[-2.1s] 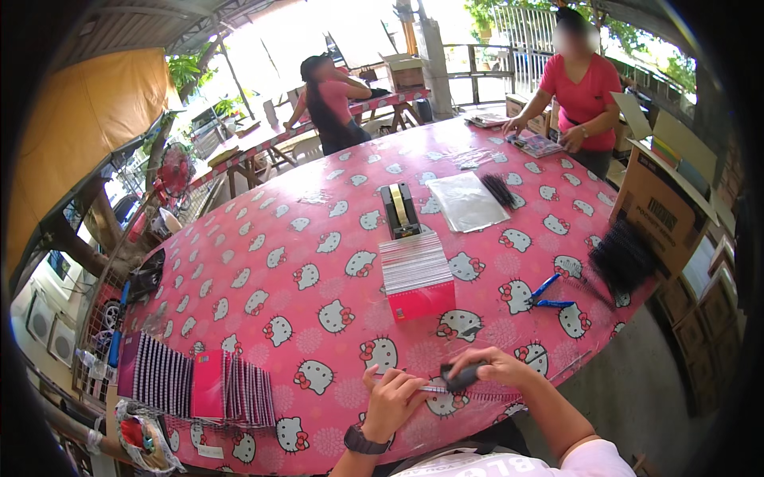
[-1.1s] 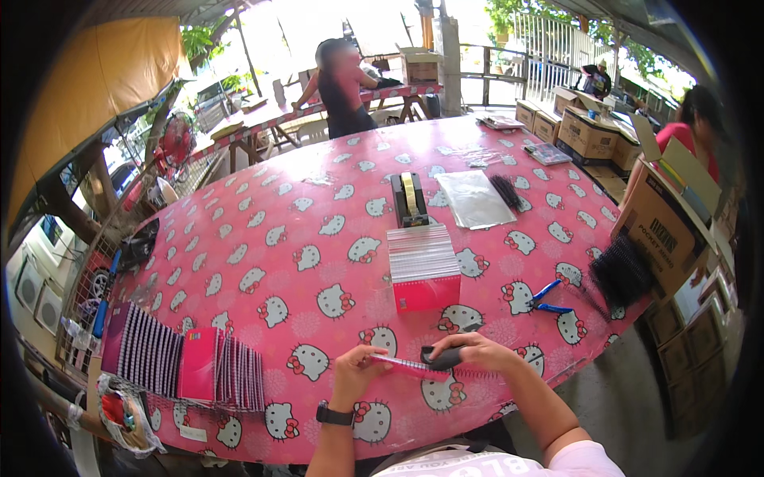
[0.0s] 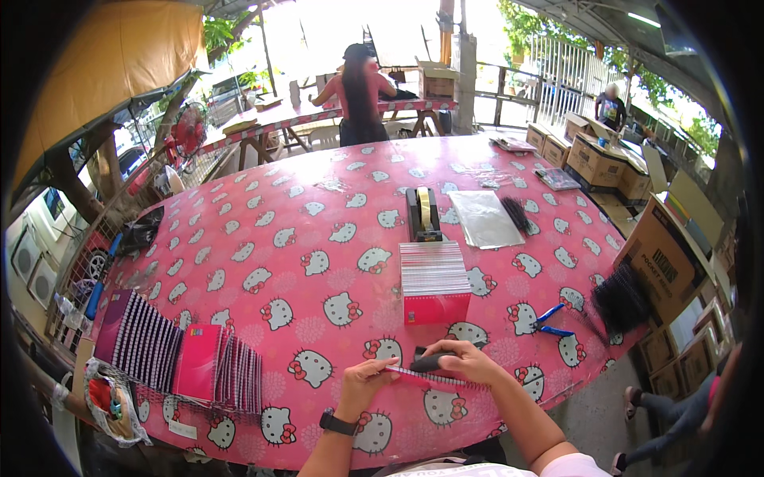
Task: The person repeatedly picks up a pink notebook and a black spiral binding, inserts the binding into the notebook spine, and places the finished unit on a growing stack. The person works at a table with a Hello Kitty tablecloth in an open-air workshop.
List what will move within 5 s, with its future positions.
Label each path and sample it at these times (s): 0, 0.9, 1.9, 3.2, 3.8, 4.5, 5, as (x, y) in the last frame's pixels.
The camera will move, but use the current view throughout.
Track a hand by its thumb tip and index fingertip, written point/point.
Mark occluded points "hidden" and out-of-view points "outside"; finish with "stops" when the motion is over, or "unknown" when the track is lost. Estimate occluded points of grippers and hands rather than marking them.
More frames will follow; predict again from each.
pink notebook: (424, 379) (438, 392) (436, 400) (415, 417) (194, 355) stops
black spiral coil: (439, 379) (437, 383) (438, 386) (413, 390) (212, 355) (212, 355) hidden
black curved rubber pad: (432, 360) (501, 343) (501, 343) (501, 343) (501, 343) (499, 343) (505, 338)
left hand: (393, 377)/(395, 358) (421, 387)/(419, 376) (415, 388)/(414, 380) (413, 393)/(404, 389) (176, 380)/(166, 385) (421, 313)/(426, 300) (428, 315)/(431, 305)
right hand: (435, 363)/(424, 355) (433, 391)/(430, 375) (429, 392)/(429, 375) (413, 389)/(421, 384) (458, 369)/(459, 355) (486, 351)/(493, 339) (576, 328)/(581, 321)

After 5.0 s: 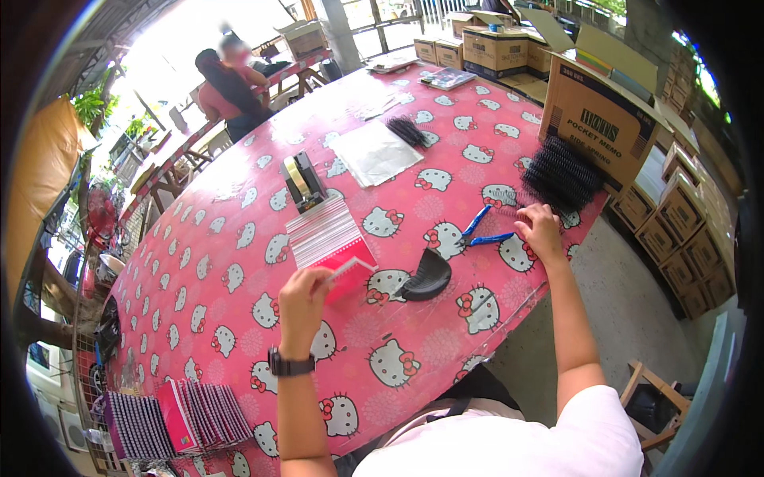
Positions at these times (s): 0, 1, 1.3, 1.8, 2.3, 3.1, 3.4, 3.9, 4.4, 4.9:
pink notebook: (340, 278) (365, 329) (371, 334) (369, 334) (357, 339) (361, 356) (361, 354) (355, 349) (366, 344) (373, 353)
black spiral coil: hidden (542, 180) (421, 299) (420, 307) (414, 321) (422, 346) (432, 343) (415, 344) (405, 339) (388, 347)
black curved rubber pad: (427, 277) (427, 277) (427, 277) (427, 277) (427, 277) (403, 320) (400, 337) (379, 341) (370, 333) (361, 327)
left hand: (332, 285)/(329, 274) (364, 330)/(364, 318) (372, 331)/(373, 320) (373, 330)/(375, 319) (397, 333)/(385, 319) (377, 355)/(369, 351) (375, 357)/(368, 352) (335, 354)/(319, 342) (339, 347)/(330, 335) (334, 349)/(329, 334)
right hand: (518, 224)/(520, 214) (551, 149)/(540, 152) (420, 306)/(404, 297) (409, 314)/(400, 310) (403, 323)/(390, 301) (405, 334)/(399, 319) (404, 337)/(392, 332) (391, 344)/(375, 337) (373, 343)/(367, 332) (359, 341)/(360, 321)

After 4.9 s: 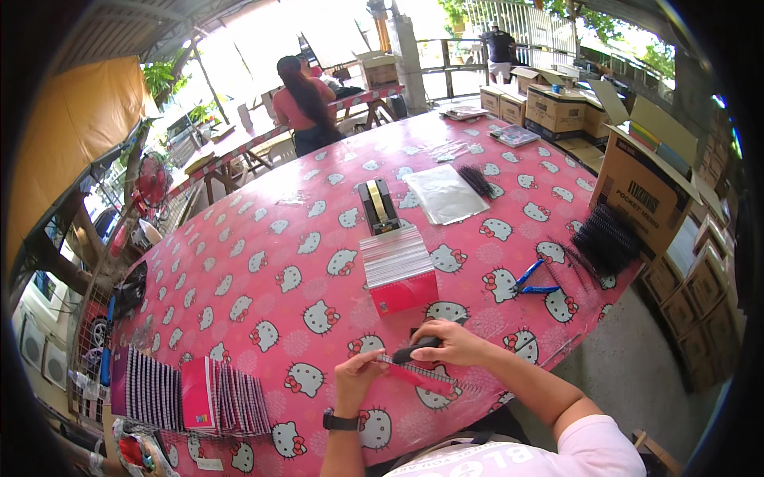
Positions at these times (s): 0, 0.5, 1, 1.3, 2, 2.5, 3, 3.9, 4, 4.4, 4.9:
pink notebook: (415, 377) (425, 379) (420, 368) (419, 370) (420, 378) (415, 375) (400, 379) (194, 397) stops
black spiral coil: (430, 374) (427, 365) (428, 350) (423, 352) (421, 360) (416, 358) (405, 365) (216, 391) hidden hidden hidden
black curved rubber pad: (417, 348) (463, 319) stops
left hand: (381, 365)/(381, 350) (397, 370)/(397, 362) (398, 359)/(398, 350) (396, 358)/(396, 352) (396, 364)/(394, 355) (395, 366)/(394, 357) (398, 369)/(385, 355) (183, 341)/(180, 342) (206, 340)/(200, 337) (235, 390)/(191, 358) (400, 307)/(399, 293)
right hand: (414, 360)/(414, 344) (413, 374)/(411, 361) (416, 355)/(413, 343) (414, 358)/(409, 344) (409, 365)/(401, 334) (405, 368)/(404, 352) (400, 368)/(405, 360) (449, 357)/(457, 356) (448, 359)/(454, 357) (452, 363)/(453, 358) (450, 385)/(449, 382)

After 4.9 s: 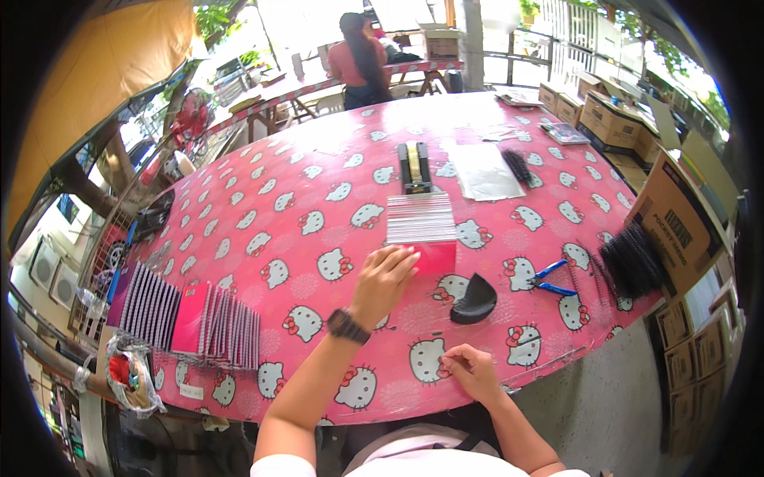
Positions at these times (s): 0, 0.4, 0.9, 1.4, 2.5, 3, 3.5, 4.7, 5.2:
pink notebook: (423, 259) (422, 252) (397, 346) (402, 351) (397, 360) (389, 367) (390, 376) stops
black spiral coil: hidden hidden (588, 269) (497, 335) (472, 375) (464, 373) (459, 382) (452, 384) (454, 392)
black curved rubber pad: (475, 301) (475, 301) (475, 301) (475, 301) (472, 302) (452, 324) (442, 368) (445, 356) (432, 356)
left hand: (413, 270)/(415, 256) (415, 243)/(416, 233) (386, 353)/(410, 339) (409, 352)/(419, 339) (442, 372)/(432, 361) (420, 378)/(415, 370) (414, 385)/(403, 378) (404, 380)/(394, 373) (408, 383)/(401, 359)
right hand: (443, 363)/(444, 359) (438, 368)/(438, 363) (571, 262)/(574, 251) (486, 337)/(480, 322) (465, 327)/(472, 288) (458, 340)/(449, 321) (451, 376)/(434, 362) (462, 358)/(443, 352) (448, 372)/(437, 358)

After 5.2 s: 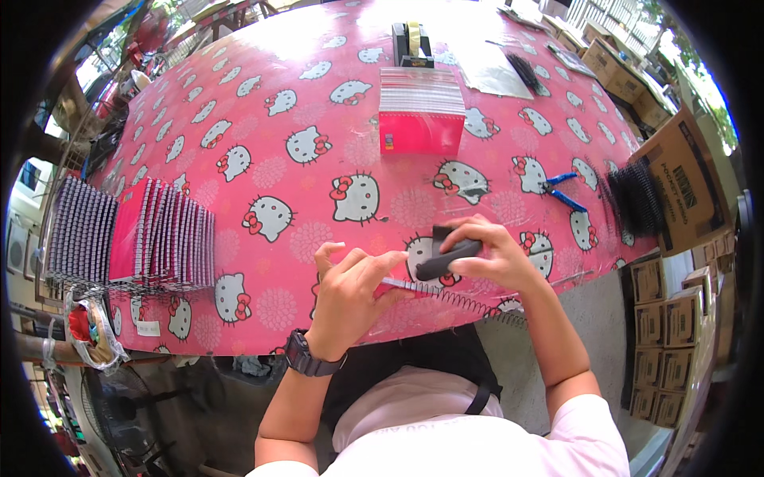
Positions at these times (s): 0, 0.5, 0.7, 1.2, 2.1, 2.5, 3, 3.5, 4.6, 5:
pink notebook: (384, 286) (375, 278) (377, 279) (383, 268) (412, 268) (411, 278) (405, 277) (415, 300) (123, 223) (127, 221)
black spiral coil: (468, 304) (439, 290) (432, 289) (421, 266) (444, 257) (422, 271) (420, 264) (418, 272) (147, 215) hidden
black curved rubber pad: (448, 254) (431, 256) (414, 255) (401, 230) (444, 200) (444, 200) (444, 200) (444, 200) (445, 203) (446, 213)
left hand: (408, 290)/(402, 257) (380, 271)/(350, 222) (366, 279)/(346, 252) (349, 260)/(338, 233) (387, 263)/(387, 245) (381, 268)/(380, 251) (379, 270)/(378, 254) (395, 277)/(393, 271) (159, 243)/(134, 218) (401, 141)/(407, 120)
right hand: (469, 277)/(446, 259) (449, 266)/(427, 252) (425, 264)/(415, 255) (417, 246)/(398, 234) (412, 272)/(404, 240) (410, 269)/(400, 239) (401, 272)/(399, 252) (395, 290)/(409, 266) (461, 239)/(458, 216) (461, 248)/(464, 219)

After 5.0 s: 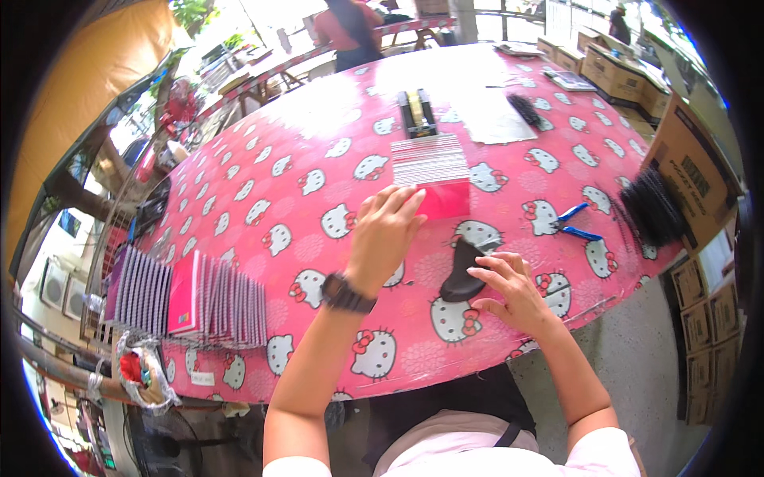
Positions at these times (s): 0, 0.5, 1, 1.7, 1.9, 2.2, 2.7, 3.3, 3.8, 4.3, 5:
pink notebook: (434, 199) (420, 200) (403, 327) (412, 336) (412, 338) (413, 338) (392, 346) (400, 358) (394, 354) (395, 347) (412, 343)
black spiral coil: hidden hidden (601, 220) (484, 318) (481, 322) (477, 330) (467, 356) (454, 367) (443, 362) (453, 357) (447, 350)
black curved rubber pad: (463, 271) (465, 273) (465, 273) (465, 273) (465, 273) (465, 273) (465, 273) (467, 354) (440, 355) (427, 343) (413, 318)
left hand: (411, 215)/(413, 196) (395, 207)/(394, 197) (391, 332)/(400, 317) (411, 342)/(423, 324) (405, 346)/(422, 326) (413, 346)/(420, 326) (453, 358)/(442, 347) (421, 366)/(413, 355) (423, 365)/(403, 329) (375, 347)/(366, 335) (382, 337)/(375, 317)
right hand: (480, 301)/(479, 274) (605, 238)/(609, 231) (594, 209)/(587, 196) (471, 331)/(463, 319) (470, 334)/(464, 323) (472, 337)/(458, 317) (466, 302)/(458, 256) (465, 362)/(453, 336) (458, 358)/(443, 339) (432, 345)/(425, 328) (422, 334)/(413, 324)

